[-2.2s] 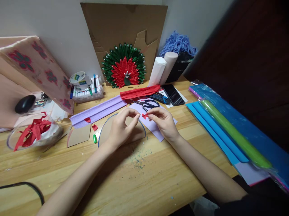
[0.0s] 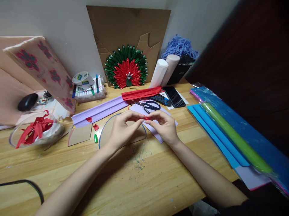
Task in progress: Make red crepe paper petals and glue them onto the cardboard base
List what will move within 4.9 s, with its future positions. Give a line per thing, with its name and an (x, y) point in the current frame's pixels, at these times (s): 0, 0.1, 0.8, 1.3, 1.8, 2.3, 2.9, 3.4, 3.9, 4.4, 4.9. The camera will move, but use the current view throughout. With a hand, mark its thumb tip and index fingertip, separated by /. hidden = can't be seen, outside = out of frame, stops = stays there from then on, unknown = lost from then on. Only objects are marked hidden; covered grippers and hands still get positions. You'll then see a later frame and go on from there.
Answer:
red crepe paper petal with twisted tip: (146, 118) (146, 119) (143, 119) (143, 119) (144, 119) (145, 119) (146, 118) (145, 120) (145, 121) (145, 124) (145, 120)
left hand: (146, 119)/(146, 118) (146, 119)/(145, 118) (143, 117)/(144, 117) (146, 121)/(145, 119) (145, 120)/(144, 119) (145, 120)/(144, 120) (145, 118)/(143, 119) (147, 121)/(147, 121) (148, 123)/(146, 126) (147, 121)/(146, 124) (145, 120)/(143, 123)
right hand: (145, 122)/(147, 117) (145, 121)/(147, 117) (146, 120)/(145, 119) (146, 120)/(145, 119) (147, 119)/(146, 119) (148, 120)/(147, 120) (149, 117)/(149, 114) (147, 120)/(148, 117) (146, 120)/(147, 114) (146, 121)/(145, 119) (147, 119)/(149, 116)

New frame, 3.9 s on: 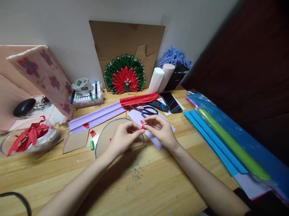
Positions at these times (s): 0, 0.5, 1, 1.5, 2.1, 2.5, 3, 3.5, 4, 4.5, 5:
left hand: (146, 129)/(143, 132) (145, 128)/(144, 131) (143, 126)/(141, 129) (142, 126)/(141, 125) (144, 128)/(142, 125) (143, 126)/(142, 125) (144, 127)/(143, 125) (143, 128)/(142, 129) (143, 128)/(143, 129) (143, 127)/(142, 128) (144, 128)/(141, 124)
right hand: (144, 126)/(145, 121) (144, 128)/(143, 125) (145, 125)/(147, 122) (143, 127)/(143, 124) (143, 127)/(143, 124) (143, 127)/(143, 125) (142, 128)/(142, 125) (143, 128)/(142, 127) stops

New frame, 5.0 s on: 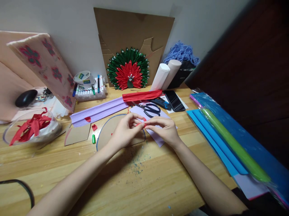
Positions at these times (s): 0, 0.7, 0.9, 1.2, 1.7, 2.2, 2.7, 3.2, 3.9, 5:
left hand: (147, 124)/(144, 120) (146, 124)/(145, 122) (145, 123)/(145, 121) (144, 122)/(143, 121) (142, 122)/(142, 119) (143, 122)/(140, 118) (141, 121)/(142, 119) (141, 121)/(140, 118) (142, 120)/(140, 119) (139, 119)/(137, 118)
right hand: (145, 127)/(144, 124) (146, 125)/(145, 124) (147, 124)/(146, 125) (147, 125)/(146, 126) (146, 126)/(144, 126) (145, 128)/(145, 130) (143, 127)/(145, 127) (142, 127)/(142, 123) (145, 126)/(143, 126) (143, 126)/(143, 122)

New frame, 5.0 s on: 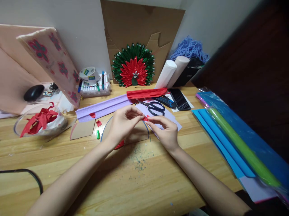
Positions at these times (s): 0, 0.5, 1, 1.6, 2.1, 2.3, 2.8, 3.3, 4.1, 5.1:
left hand: (145, 116)/(142, 115) (147, 117)/(143, 116) (145, 116)/(142, 112) (144, 117)/(142, 112) (143, 120)/(147, 121) (144, 121)/(147, 120) (141, 120)/(145, 120) (143, 119)/(145, 116) (143, 119)/(147, 119) (142, 118)/(146, 119)

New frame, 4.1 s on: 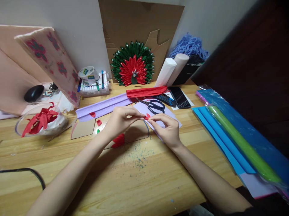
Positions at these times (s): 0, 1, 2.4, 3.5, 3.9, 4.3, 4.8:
left hand: (143, 118)/(146, 117) (142, 116)/(146, 117) (147, 119)/(147, 116) (149, 122)/(150, 110) (148, 119)/(147, 123) (145, 117)/(142, 121) (148, 121)/(147, 123)

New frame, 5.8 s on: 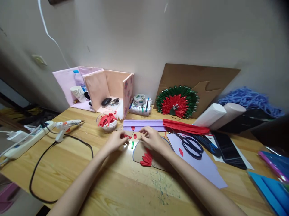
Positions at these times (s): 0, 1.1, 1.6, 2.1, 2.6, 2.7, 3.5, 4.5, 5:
red crepe paper petal with twisted tip: (128, 137) hidden (113, 132) stops
folded red crepe paper sheet: (185, 127) (185, 127) (185, 127) (185, 127) (185, 127) (192, 127) (185, 106) (166, 120) (164, 113)
black scissors: (189, 144) (189, 144) (188, 142) (187, 141) (199, 146) (207, 148) (205, 115) (173, 127) (176, 118)
left hand: (131, 138)/(131, 140) (113, 133)/(114, 134) (140, 147)/(139, 152) (187, 152)/(188, 149) (163, 122)/(163, 120) (175, 128)/(176, 126) (164, 104)/(163, 109) (173, 117)/(173, 114) (168, 111)/(169, 110)
right hand: (143, 136)/(140, 135) (126, 127)/(124, 126) (189, 145)/(186, 142) (196, 150)/(193, 144) (198, 148)/(200, 149) (204, 147)/(204, 148) (190, 111)/(193, 107) (184, 126)/(180, 124) (168, 121)/(174, 119)

